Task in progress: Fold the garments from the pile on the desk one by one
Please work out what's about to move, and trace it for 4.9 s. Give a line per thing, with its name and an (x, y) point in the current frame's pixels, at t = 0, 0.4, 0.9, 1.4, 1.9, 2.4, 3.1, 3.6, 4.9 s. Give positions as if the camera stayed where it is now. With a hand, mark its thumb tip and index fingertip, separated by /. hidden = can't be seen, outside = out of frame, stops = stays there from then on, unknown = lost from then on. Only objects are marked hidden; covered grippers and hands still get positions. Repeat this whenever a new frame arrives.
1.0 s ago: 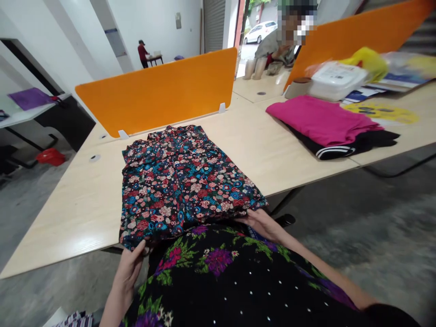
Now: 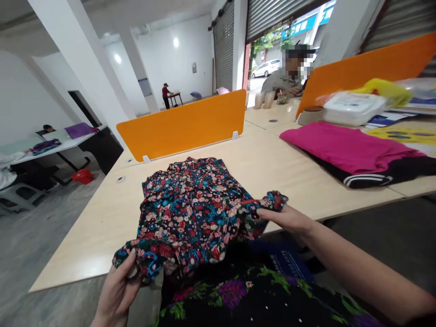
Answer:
dark floral shirt: (191, 213) (184, 182) (185, 182) (194, 213) (194, 219) (193, 217) (197, 214) stops
left hand: (136, 248)/(135, 237) (137, 170)/(145, 173) (152, 215)/(158, 206) (143, 260)/(154, 243) (159, 197)/(158, 193) (148, 187)/(150, 183) (189, 192)/(188, 182) (188, 192)/(188, 182) (185, 192)/(182, 182)
right hand: (255, 211)/(244, 208) (209, 152)/(207, 152) (226, 189)/(217, 184) (254, 217)/(239, 209) (203, 186)/(192, 188) (199, 177)/(193, 174) (223, 167)/(224, 166) (233, 167)/(231, 167) (210, 181)/(209, 173)

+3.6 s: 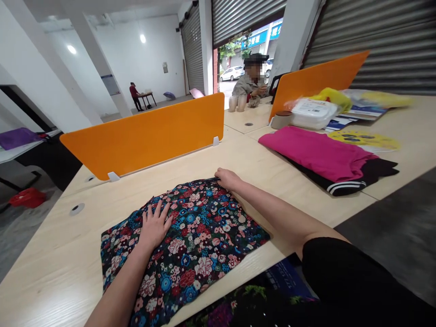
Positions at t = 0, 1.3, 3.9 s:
dark floral shirt: (184, 241) (185, 245) (154, 280)
right hand: (219, 180)/(216, 180) (195, 201)/(192, 189) (181, 262)/(176, 253)

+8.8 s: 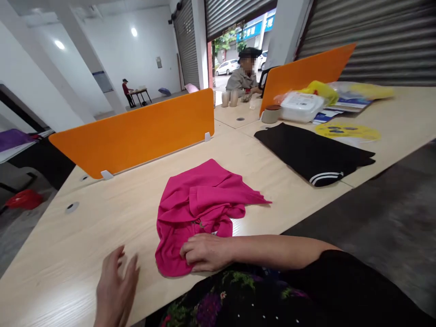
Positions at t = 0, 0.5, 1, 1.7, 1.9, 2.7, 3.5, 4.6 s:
pink buttoned shirt: (201, 209) (190, 214) (168, 231) (154, 205) (135, 211) (142, 226) (158, 226) (179, 240)
left hand: (134, 257)/(125, 248) (142, 203)/(147, 200) (124, 253)/(112, 239) (86, 222)/(89, 218) (81, 263)/(77, 271) (89, 262)/(85, 267) (66, 235)/(66, 241) (126, 296)/(127, 286)
right hand: (192, 274)/(193, 267) (193, 276)/(198, 269) (201, 270)/(197, 275) (224, 185)/(217, 187) (200, 203)/(193, 195) (194, 207)/(182, 198) (213, 199)/(214, 200) (236, 216)/(228, 217)

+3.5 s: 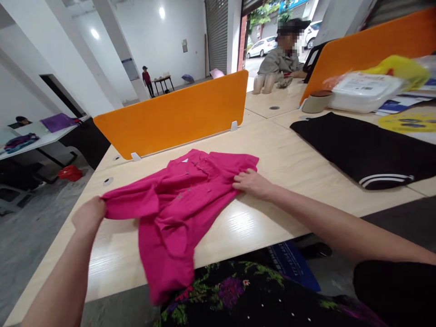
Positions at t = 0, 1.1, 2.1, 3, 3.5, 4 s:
pink buttoned shirt: (183, 204) (203, 219) (204, 222) (196, 209) stops
left hand: (107, 202)/(106, 207) (154, 257)/(155, 249) unknown
right hand: (236, 187)/(236, 189) (262, 206)/(252, 207) (256, 279)/(246, 283) (204, 151)/(202, 150) (214, 159)/(214, 154) (210, 169)/(212, 159)

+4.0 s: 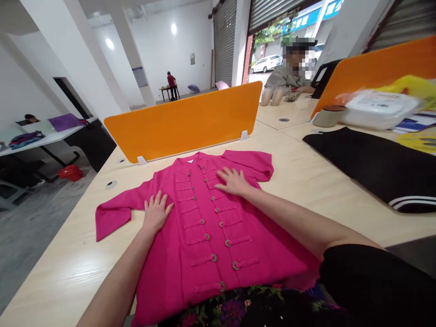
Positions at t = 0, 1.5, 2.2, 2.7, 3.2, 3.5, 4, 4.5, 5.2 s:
left hand: (168, 203)/(163, 194) (199, 219)/(196, 204) (200, 218)/(197, 204) (191, 198)/(187, 197) (181, 180)/(180, 181) (191, 179)/(187, 181) (184, 166)/(182, 166) (191, 165)/(188, 165) (208, 229)/(201, 228)
right hand: (219, 177)/(221, 167) (205, 180)/(205, 177) (201, 179)/(202, 175) (202, 188)/(202, 179) stops

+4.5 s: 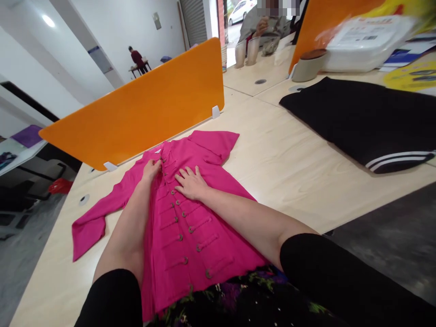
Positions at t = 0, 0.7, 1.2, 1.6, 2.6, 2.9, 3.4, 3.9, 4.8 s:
left hand: (161, 164)/(159, 163) (182, 232)/(178, 231) (179, 236)/(178, 234) (184, 237)/(178, 239) (189, 237)/(183, 217) (176, 232)/(176, 217) (188, 240)/(183, 218) (185, 239)/(181, 216) (183, 187)/(180, 177)
right hand: (174, 187)/(175, 176) (175, 186)/(175, 175) (175, 186)/(175, 175) (175, 186)/(175, 175) (179, 186)/(177, 174) (188, 225)/(196, 217) (197, 223)/(198, 219) (194, 230)/(194, 231) (218, 155)/(218, 156)

